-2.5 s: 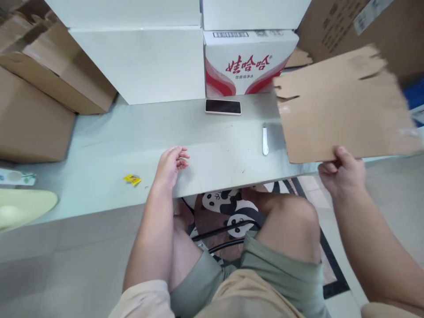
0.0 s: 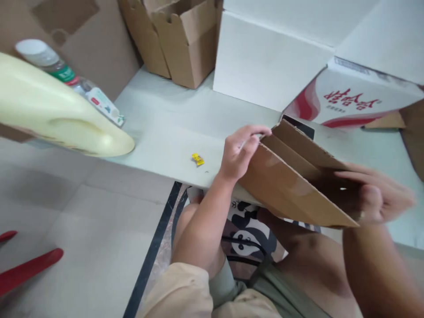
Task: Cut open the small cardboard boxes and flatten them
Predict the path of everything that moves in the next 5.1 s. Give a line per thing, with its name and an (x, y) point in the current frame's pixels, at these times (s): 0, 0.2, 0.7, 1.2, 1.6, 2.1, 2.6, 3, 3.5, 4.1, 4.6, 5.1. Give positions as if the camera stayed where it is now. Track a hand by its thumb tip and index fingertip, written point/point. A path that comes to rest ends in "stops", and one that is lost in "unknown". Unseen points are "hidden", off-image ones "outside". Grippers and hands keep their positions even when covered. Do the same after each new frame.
small brown cardboard box: (298, 179) (301, 182) (263, 179) (257, 176) (254, 173) (252, 177) (250, 173) (249, 168) (250, 121) (252, 138) (253, 141) (274, 142)
white utility knife: (345, 174) (345, 174) (345, 174) (345, 174) (345, 174) (345, 174) (345, 174) (345, 174) (345, 174) (345, 174) (330, 181) (384, 206)
left hand: (255, 134)/(267, 131) (286, 146)/(295, 145) (283, 150)/(278, 161) (284, 152)/(275, 163) (264, 134)/(272, 161) (296, 151)/(281, 167) (292, 155)/(273, 143) (268, 145)/(267, 141) (260, 139)/(258, 153) (295, 167)/(301, 155) (294, 169)/(302, 156) (315, 185)/(302, 162)
right hand: (368, 185)/(335, 182) (401, 195)/(350, 177) (392, 196)/(372, 176) (386, 193)/(354, 177) (390, 195)/(351, 177) (377, 189)/(349, 176) (387, 194)/(341, 186) (366, 183)/(347, 172) (330, 188)/(318, 158) (328, 182)/(316, 169) (325, 184)/(319, 177) (372, 205)/(355, 201)

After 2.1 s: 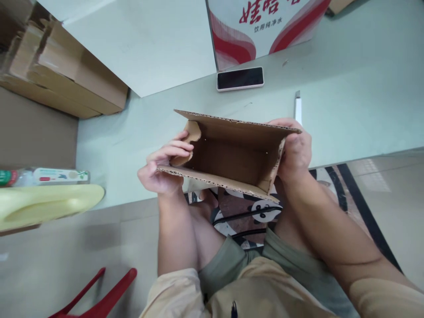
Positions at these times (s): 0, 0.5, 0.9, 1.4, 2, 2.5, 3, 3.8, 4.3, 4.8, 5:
small brown cardboard box: (229, 156) (226, 153) (225, 148) (200, 102) (211, 118) (213, 120) (230, 109) (226, 112) (215, 117) (197, 118) (207, 115)
white utility knife: (298, 110) (298, 110) (298, 110) (298, 110) (298, 110) (288, 127) (285, 161) (244, 174) (287, 140) (265, 133) (264, 128)
left hand: (151, 158)/(187, 162) (175, 151)/(177, 137) (174, 142)/(177, 136) (178, 134)/(199, 141) (197, 156)/(210, 132) (201, 157)/(212, 133) (224, 165)/(222, 136) (225, 165)/(221, 136) (215, 166)/(210, 138) (160, 155)/(172, 138) (167, 149)/(175, 138)
right hand: (289, 134)/(265, 129) (300, 135)/(262, 145) (288, 127)/(270, 121) (243, 159)/(229, 126) (253, 145)/(240, 136) (285, 133)/(279, 128) (270, 166)/(267, 163) (239, 173)/(227, 172) (270, 148)/(266, 136) (252, 151)/(259, 134) (246, 152)/(248, 135)

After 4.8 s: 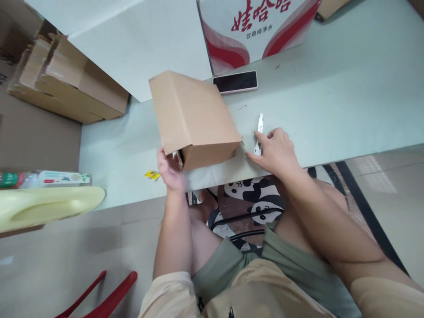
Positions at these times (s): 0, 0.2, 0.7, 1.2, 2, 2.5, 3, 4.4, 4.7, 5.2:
small brown cardboard box: (195, 121) (206, 117) (210, 119) (219, 122) (218, 142) (221, 176) (224, 163) outside stops
white utility knife: (259, 134) (257, 135) (257, 135) (257, 135) (257, 135) (257, 135) (257, 135) (257, 135) (255, 146) (142, 137)
left hand: (156, 156)/(169, 140) (163, 150)/(172, 140) (185, 151)/(176, 146) (183, 151)/(175, 143) unknown
right hand: (247, 152)/(254, 135) (240, 153)/(243, 136) (238, 141)/(238, 122) (258, 127)/(261, 131) (284, 125)/(277, 144) (251, 144)/(250, 132) (283, 105)/(265, 123) outside/(364, 13) (255, 137)/(257, 127) (162, 128)/(158, 126)

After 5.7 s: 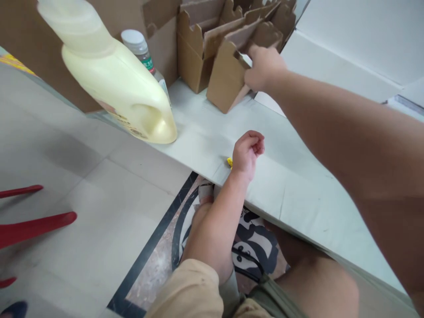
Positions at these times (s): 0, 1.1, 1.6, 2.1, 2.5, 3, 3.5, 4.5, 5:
small brown cardboard box: (238, 66) (316, 210) (310, 181) (337, 175) (304, 179) (305, 180) (306, 179) (307, 180) (295, 175)
white utility knife: (246, 60) outside (420, 278) outside outside outside outside outside (335, 227)
left hand: (257, 139)/(260, 140) (338, 181)/(331, 173) (300, 148)/(298, 150) (311, 178)/(298, 191) (332, 176)/(331, 168) (322, 175)/(328, 171) (321, 175)/(329, 171) (326, 175)/(328, 161) (307, 174)/(306, 164)
right hand: (251, 81)/(247, 67) (385, 263)/(377, 249) (365, 246)/(348, 226) (405, 246)/(409, 213) (352, 235)/(335, 213) (395, 255)/(390, 259) (419, 267)/(423, 254) (343, 263)/(342, 244) (320, 224)/(325, 208)

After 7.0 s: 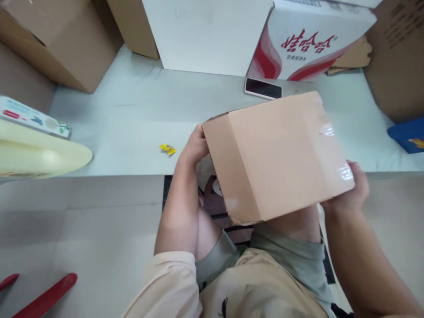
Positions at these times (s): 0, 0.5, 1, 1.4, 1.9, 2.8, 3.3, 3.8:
small brown cardboard box: (275, 157) (282, 198) (287, 133) (270, 144) (414, 102) (354, 55) stops
small brown cardboard box: (136, 28) (136, 28) (136, 28) (136, 28) (136, 28) (136, 28) (136, 28) (100, 18)
white utility knife: hidden hidden hidden hidden (271, 144) (264, 154) (187, 101) (128, 17)
left hand: (223, 134)/(222, 128) (238, 146)/(238, 134) (213, 112)/(218, 119) (225, 143)/(237, 136) (226, 129)/(231, 120) (220, 129)/(225, 123) (197, 122)/(204, 117) (183, 116)/(193, 112)

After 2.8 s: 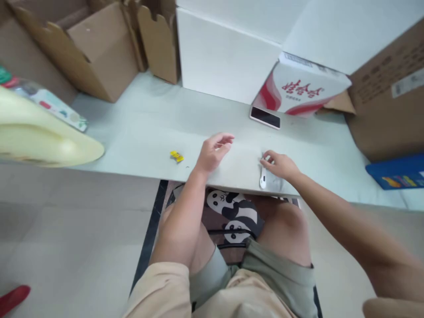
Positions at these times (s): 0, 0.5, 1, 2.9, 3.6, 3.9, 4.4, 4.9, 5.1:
small brown cardboard box: (160, 40) (160, 40) (164, 46) (265, 155) (258, 160) (252, 145) (254, 133) (230, 143) (229, 142)
white utility knife: (264, 172) (207, 119) (169, 50) (309, 179) (299, 186) (280, 193) (286, 178) (261, 170) (280, 169)
left hand: (230, 145)/(234, 140) (213, 136)/(219, 133) (202, 130)/(210, 128) (238, 129)/(233, 131) (234, 134)/(239, 136) (209, 123)/(215, 123) (231, 136)/(233, 160) (220, 128)/(223, 121) (222, 132)/(231, 132)
right hand: (260, 162)/(262, 160) (214, 121)/(220, 125) (170, 54)/(170, 33) (292, 172)/(292, 169) (294, 183)/(302, 168) (280, 184)/(280, 169) (280, 176)/(276, 154) (243, 173)/(231, 162) (262, 169)/(251, 163)

